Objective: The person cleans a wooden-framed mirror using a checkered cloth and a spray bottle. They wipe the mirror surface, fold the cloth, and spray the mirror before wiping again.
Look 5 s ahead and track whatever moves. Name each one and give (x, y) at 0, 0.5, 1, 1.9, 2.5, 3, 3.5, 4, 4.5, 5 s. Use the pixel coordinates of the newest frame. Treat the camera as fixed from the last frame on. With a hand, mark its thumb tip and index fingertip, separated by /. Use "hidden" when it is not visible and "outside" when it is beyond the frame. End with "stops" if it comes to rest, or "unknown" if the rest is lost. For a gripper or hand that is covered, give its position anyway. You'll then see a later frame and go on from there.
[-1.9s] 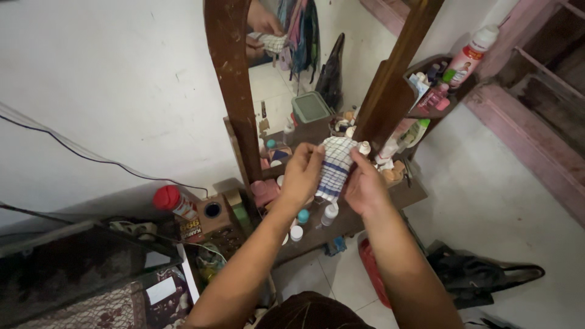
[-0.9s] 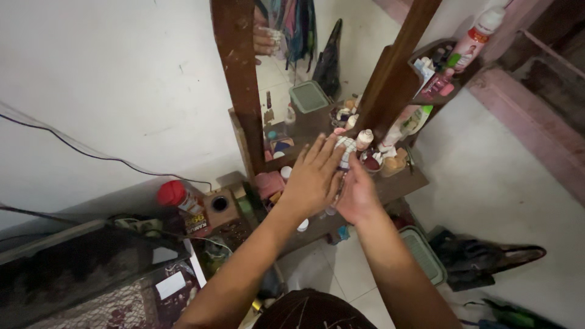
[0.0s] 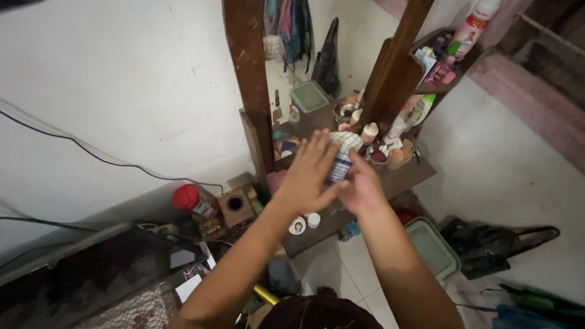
white and blue checkered cloth: (343, 155) (354, 156) (363, 125) outside outside (350, 26) outside outside (344, 33) outside
left hand: (345, 184)/(334, 139) (294, 133)/(294, 125) (289, 113)/(286, 113) (283, 102)/(277, 101) stops
right hand: (352, 150)/(335, 148) (359, 148)/(351, 149) (372, 118)/(365, 116) outside (274, 6)/outside (326, 43)/(359, 18) outside (290, 7)/outside (319, 58)/(350, 30) outside

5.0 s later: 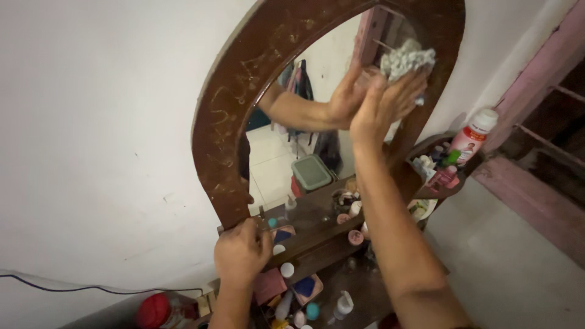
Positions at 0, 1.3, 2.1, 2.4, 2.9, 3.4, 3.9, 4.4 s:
white and blue checkered cloth: (409, 66) (383, 135) (304, 80) (278, 126) (336, 148) (376, 113) (310, 95) (295, 165)
right hand: (382, 84)/(424, 71) (361, 141)/(394, 132) (258, 127)/(297, 79) (241, 177)/(264, 129) (307, 176)/(340, 139) (349, 123)/(391, 113) (269, 131)/(318, 92) (269, 201)/(284, 169)

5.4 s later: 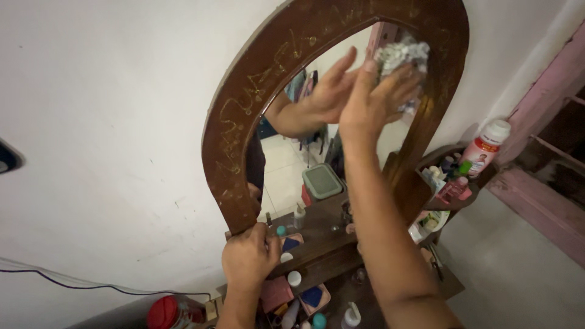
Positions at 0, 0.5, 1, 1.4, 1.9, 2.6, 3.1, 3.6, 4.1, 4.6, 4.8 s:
white and blue checkered cloth: (403, 62) (349, 66) (310, 163) (369, 154) (377, 94) (285, 178) (382, 168) (369, 134) (297, 175) (344, 192) (371, 178)
left hand: (269, 233)/(264, 237) (270, 232)/(264, 237) (270, 232)/(265, 236) (270, 231)/(267, 235) (270, 233)/(267, 236) (272, 236)/(267, 242) (269, 239)/(263, 243) (268, 240)/(263, 243) (269, 247)/(265, 246) stops
right hand: (373, 64)/(417, 65) (304, 92)/(349, 57) (284, 206)/(302, 175) (340, 175)/(371, 146) (339, 128)/(385, 90) (261, 218)/(273, 189) (352, 186)/(390, 164) (335, 155)/(378, 134) (263, 208)/(290, 181) (317, 215)/(344, 184) (343, 195)/(375, 173)

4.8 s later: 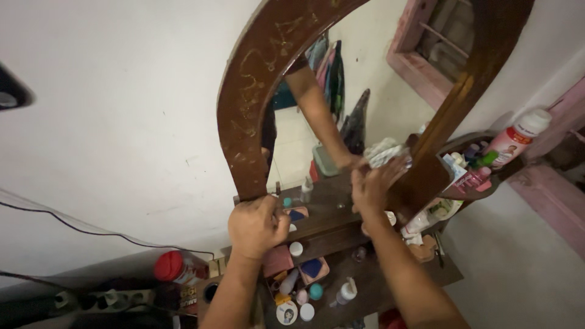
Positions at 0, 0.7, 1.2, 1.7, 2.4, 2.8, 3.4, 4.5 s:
white and blue checkered cloth: (388, 157) (327, 96) (313, 158) (391, 148) (316, 108) (330, 153) (419, 123) (314, 156)
right hand: (356, 170)/(393, 153) (280, 144)/(330, 94) (287, 197)/(299, 168) (360, 161)/(402, 140) (267, 150)/(303, 108) (297, 181)/(320, 150) (391, 119)/(429, 125) (289, 187)/(305, 166)

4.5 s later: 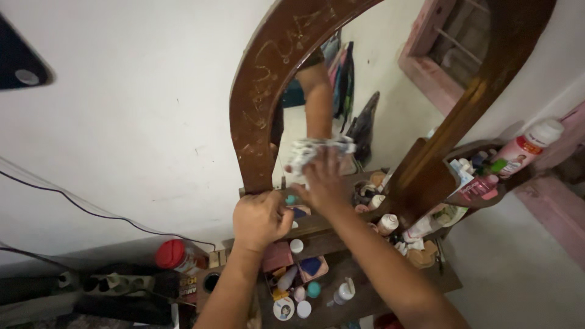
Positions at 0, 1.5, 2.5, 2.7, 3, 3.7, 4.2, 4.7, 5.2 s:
white and blue checkered cloth: (320, 154) (309, 119) (368, 99) (325, 121) (327, 142) (396, 166) (356, 224) (307, 283) (286, 312)
left hand: (287, 205)/(279, 208) (287, 206)/(279, 208) (287, 207)/(283, 201) (287, 203)/(284, 198) (290, 202)/(281, 202) (290, 203)/(280, 202) (327, 225)/(315, 213) (306, 259)/(310, 254) (277, 299)/(281, 292)
right hand: (293, 183)/(311, 163) (273, 160)/(289, 122) (327, 127)/(376, 98) (284, 153)/(317, 121) (300, 164)/(318, 143) (396, 169)/(395, 162) (376, 215)/(364, 209) (312, 269)/(311, 257) (348, 299)/(355, 296)

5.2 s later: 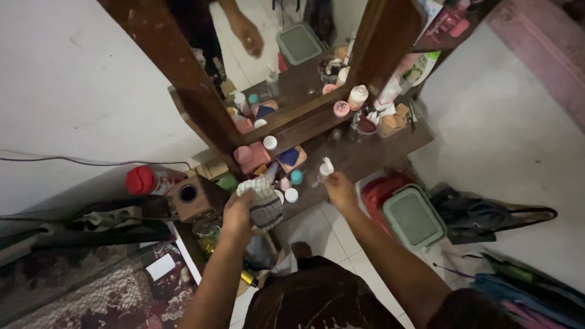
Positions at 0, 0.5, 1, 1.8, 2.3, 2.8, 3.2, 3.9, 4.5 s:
white and blue checkered cloth: (262, 201) (280, 202) (292, 202) hidden hidden (223, 113) (218, 116) (224, 114) hidden
translucent spray bottle with white trigger: (324, 172) (319, 170) (323, 161) (296, 151) (304, 119) (268, 18) outside outside (336, 73)
left hand: (250, 192)/(254, 186) (268, 195)/(269, 194) (290, 176)/(290, 188) (305, 180)/(294, 157) (281, 144)/(271, 141) (214, 62)/(213, 70) (212, 67)/(209, 71) (216, 75)/(211, 81) (222, 80)/(215, 86)
right hand: (323, 180)/(331, 177) (320, 166)/(330, 163) (327, 161)/(333, 159) (298, 142)/(303, 130) (299, 83)/(296, 77) outside outside outside (327, 18)/(333, 26)

